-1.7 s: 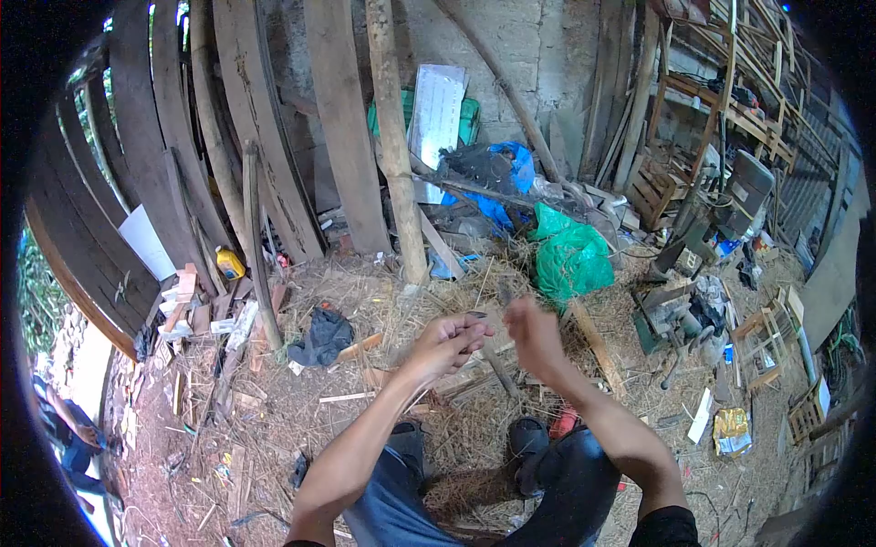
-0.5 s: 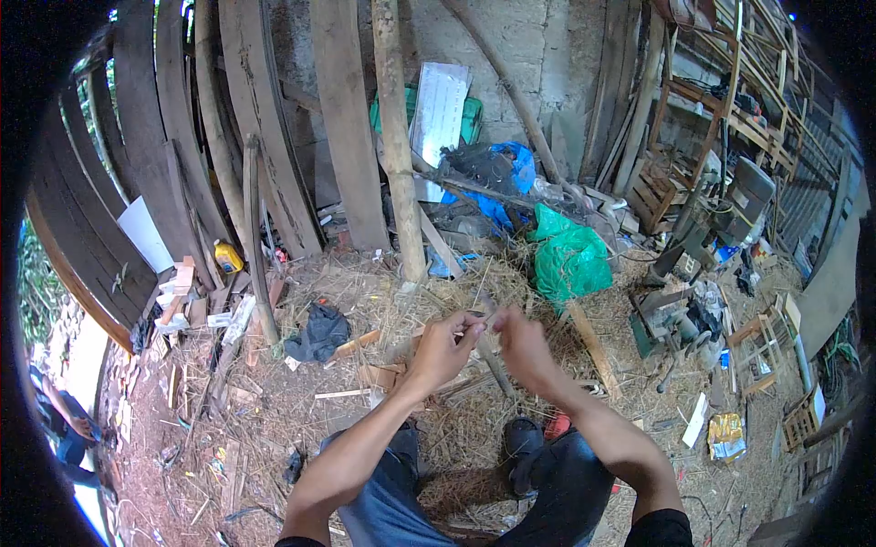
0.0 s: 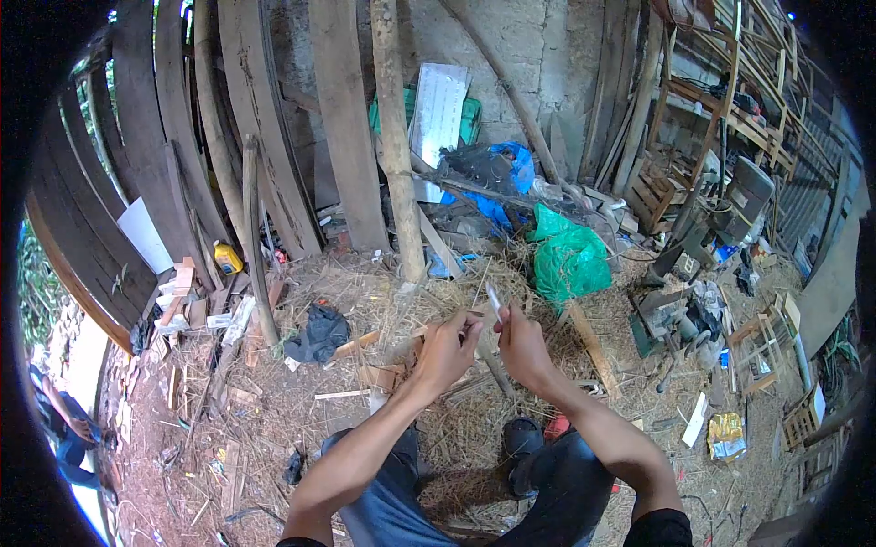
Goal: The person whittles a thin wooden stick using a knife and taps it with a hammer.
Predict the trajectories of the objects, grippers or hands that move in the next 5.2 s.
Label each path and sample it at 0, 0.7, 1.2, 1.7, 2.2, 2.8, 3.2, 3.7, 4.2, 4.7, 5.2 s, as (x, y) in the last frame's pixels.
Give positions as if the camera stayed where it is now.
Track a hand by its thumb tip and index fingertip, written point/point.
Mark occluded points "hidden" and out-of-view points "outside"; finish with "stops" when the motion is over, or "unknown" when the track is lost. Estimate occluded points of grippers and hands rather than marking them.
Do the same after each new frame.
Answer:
knife with dark handle: (504, 320) (530, 299) (528, 322) (501, 332) (511, 333) (514, 340) (519, 333) (510, 339) (518, 335) (549, 318) (525, 333)
thin wooden stick: (479, 325) (479, 318) (443, 285) (468, 306) (492, 301) (500, 318) (509, 313) (477, 324) (508, 305) (506, 331) (484, 325)
left hand: (480, 325)/(477, 321) (472, 322)/(471, 319) (443, 295)/(443, 278) (467, 297)/(471, 298) (476, 314)/(476, 313) (485, 336)/(486, 329) (486, 336)/(484, 335) (468, 330)/(466, 324) (485, 335)/(480, 330) (483, 351)/(479, 345) (474, 331)/(472, 324)
right hand: (504, 315)/(504, 318) (524, 300)/(529, 297) (504, 310)/(509, 315) (496, 305)/(479, 323) (500, 316)/(489, 305) (499, 322)/(496, 329) (506, 315)/(505, 326) (496, 317)/(488, 312) (503, 311)/(504, 324) (538, 295)/(536, 303) (514, 310)/(506, 304)

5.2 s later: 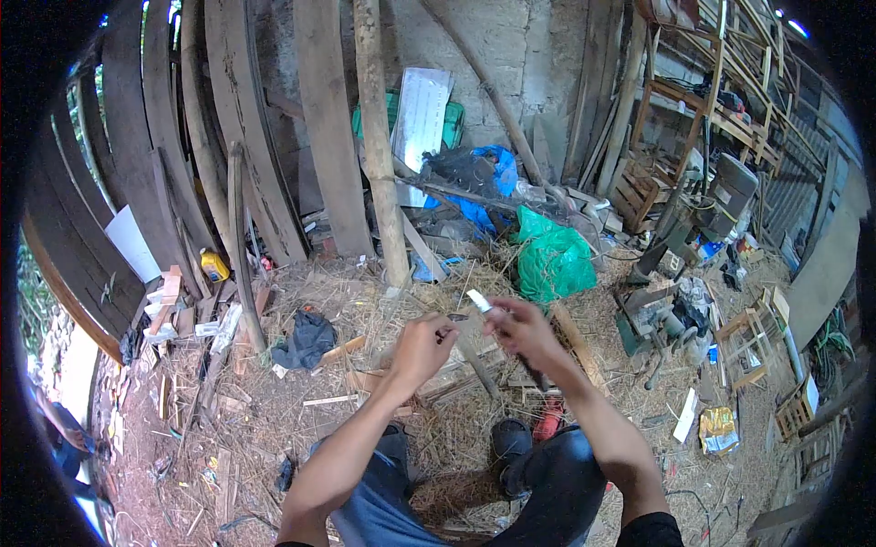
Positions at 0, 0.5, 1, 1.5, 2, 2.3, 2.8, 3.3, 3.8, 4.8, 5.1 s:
knife with dark handle: (506, 334) (504, 330) (510, 333) (504, 336) (527, 324) (583, 317) (502, 333) (501, 336) (536, 308) (508, 325) (515, 324)
thin wooden stick: (465, 327) (475, 323) (473, 327) (476, 337) (481, 337) (449, 356) (473, 330) (470, 331) (467, 346) (462, 318) (468, 319)
left hand: (456, 333)/(453, 327) (464, 333)/(459, 332) (460, 339)/(456, 335) (466, 343)/(468, 346) (471, 346)/(472, 350) (444, 362)/(444, 361) (466, 339)/(465, 340) (463, 338)/(461, 339) (462, 353)/(458, 351) (463, 324)/(457, 315) (458, 321)/(462, 321)
right hand: (494, 311)/(487, 306) (487, 309)/(487, 322) (499, 308)/(492, 319) (492, 314)/(489, 323) (512, 302)/(512, 317) (576, 283)/(568, 284) (486, 313)/(485, 322) (490, 312)/(488, 324) (526, 290)/(523, 295) (484, 319)/(486, 322) (508, 291)/(497, 290)

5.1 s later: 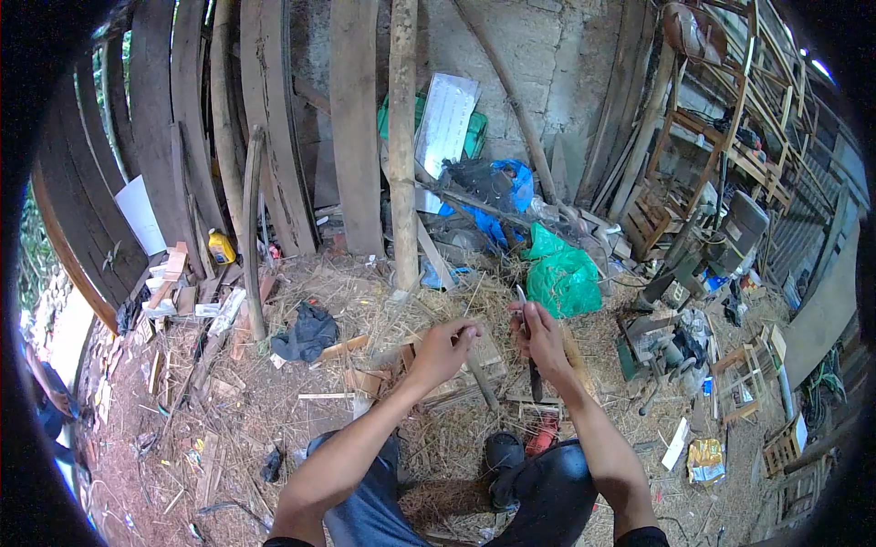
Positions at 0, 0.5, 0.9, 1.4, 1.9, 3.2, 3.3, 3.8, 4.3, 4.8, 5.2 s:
knife with dark handle: (528, 339) (529, 340) (525, 345) (585, 352) (544, 350) (591, 348) (576, 356) (558, 346) (533, 355) (527, 356) (556, 347)
thin wooden stick: (483, 330) (479, 319) (501, 329) (501, 349) (519, 341) (514, 360) (500, 355) (512, 351) (514, 338) (504, 338) (512, 349)
left hand: (474, 331)/(477, 331) (474, 322)/(476, 319) (494, 335)/(495, 328) (491, 345)/(493, 345) (512, 343)/(515, 341) (501, 359)/(504, 367) (494, 351)/(495, 355) (506, 352)/(507, 350) (507, 343)/(507, 339) (502, 342)/(505, 340) (502, 352)/(507, 348)
right hand: (525, 306)/(513, 304) (523, 309)/(516, 303) (516, 316)/(507, 320) (585, 315)/(576, 318) (535, 321)/(524, 330) (594, 314)/(584, 314) (571, 327)/(561, 329) (550, 313)/(542, 323) (523, 325)/(511, 330) (516, 328)/(505, 335) (548, 317)/(540, 324)

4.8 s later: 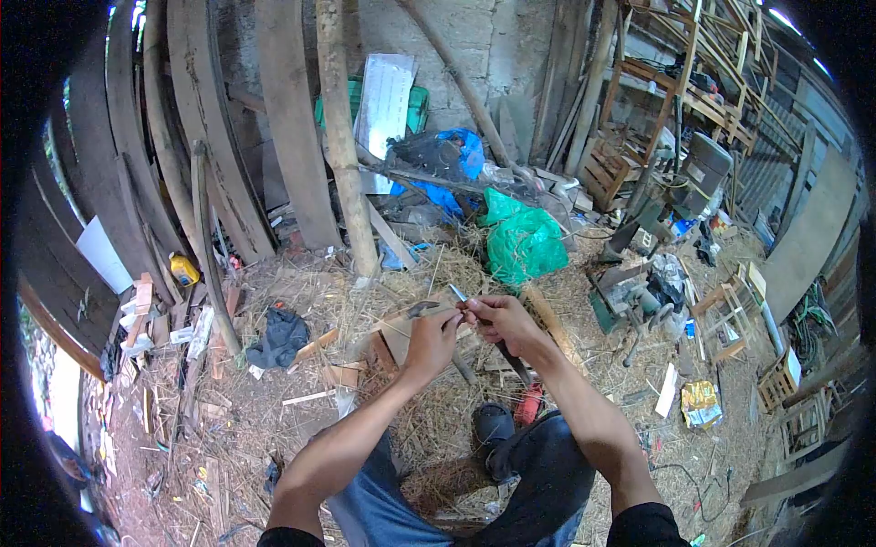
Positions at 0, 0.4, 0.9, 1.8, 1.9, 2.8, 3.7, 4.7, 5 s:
knife with dark handle: (489, 328) (519, 314) (520, 317) (510, 322) (521, 326) (500, 323) (485, 331) (503, 313) (530, 298)
thin wooden stick: (461, 313) (470, 324) (459, 315) (481, 322) (491, 324) (474, 324) (460, 332) (465, 329) (450, 337)
left hand: (459, 318)/(463, 314) (460, 329)/(465, 323) (448, 318)/(450, 314) (479, 323)/(483, 328) (487, 324)/(492, 331) (467, 324)/(473, 331) (456, 330)/(463, 342) (460, 327)/(467, 337) (445, 332)/(452, 343)
right hand: (472, 301)/(462, 310) (506, 284)/(499, 292) (506, 289)/(501, 293) (496, 299)/(490, 304) (504, 302)/(499, 308) (486, 304)/(480, 311) (470, 312)/(472, 320) (485, 290)/(488, 305) (514, 283)/(510, 287)

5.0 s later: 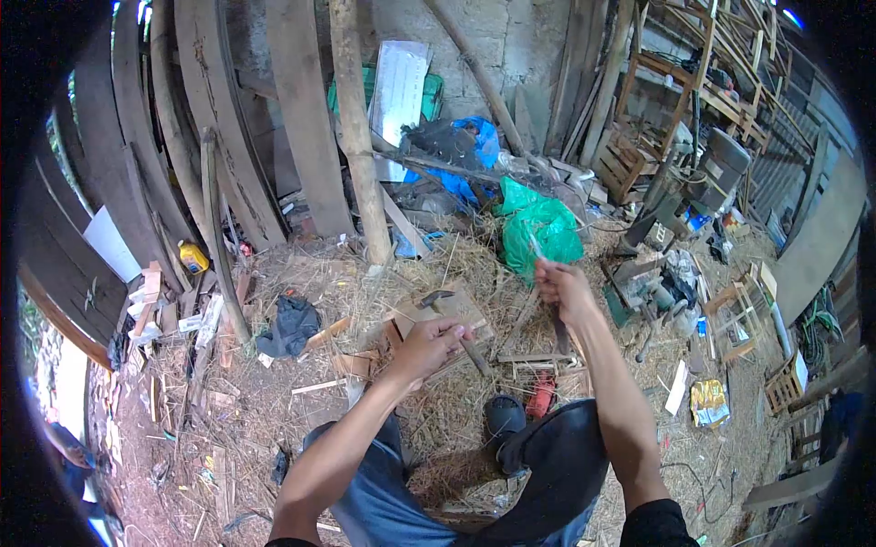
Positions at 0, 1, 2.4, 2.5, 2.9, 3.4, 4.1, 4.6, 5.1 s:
knife with dark handle: (550, 290) (510, 313) (532, 294) (550, 297) (524, 303) (488, 325) (499, 317) (509, 315) (552, 295)
thin wooden stick: (469, 328) (472, 313) (469, 316) (463, 317) (465, 310) (461, 306) (470, 297) (449, 309) (449, 313)
left hand: (465, 323)/(472, 334) (468, 316)/(471, 318) (463, 317)/(470, 326) (459, 314)/(467, 325) (460, 312)/(470, 320) (456, 312)/(457, 310) (455, 314)/(460, 308) (439, 314)/(443, 308) (446, 321)/(449, 313)
right hand: (534, 274)/(530, 278) (496, 283)/(488, 292) (511, 265)/(506, 274) (546, 250)/(529, 263) (521, 265)/(506, 261) (473, 301)/(462, 299) (481, 286)/(478, 295) (496, 286)/(487, 289) (550, 253)/(540, 255)

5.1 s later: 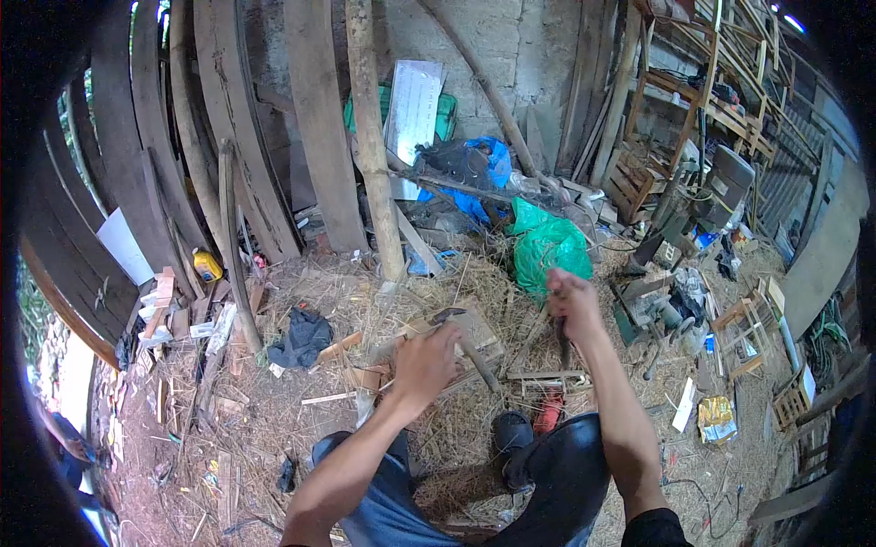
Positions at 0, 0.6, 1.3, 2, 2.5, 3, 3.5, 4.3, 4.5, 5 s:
knife with dark handle: (560, 312) (513, 329) (520, 319) (475, 332) (501, 330) (500, 338) (512, 334) (524, 325) (528, 324) (570, 307)
thin wooden stick: (461, 328) (477, 315) (441, 305) (419, 260) (477, 308) (515, 287) (515, 293) (516, 288) (519, 291) (468, 325)
left hand: (458, 335)/(461, 328) (468, 330)/(473, 319) (442, 319)/(444, 308) (429, 287)/(433, 286) (473, 314)/(476, 312) (474, 326)/(474, 321) (477, 330)/(474, 327) (466, 332)/(467, 328) (475, 332)/(472, 329) (458, 342)/(458, 336)
right hand: (558, 271)/(549, 274) (500, 299)/(492, 307) (500, 317)/(511, 320) (463, 329)/(461, 339) (487, 304)/(475, 299) (485, 313)/(480, 317) (497, 310)/(489, 312) (509, 296)/(506, 303) (512, 296)/(510, 306) (563, 270)/(558, 273)

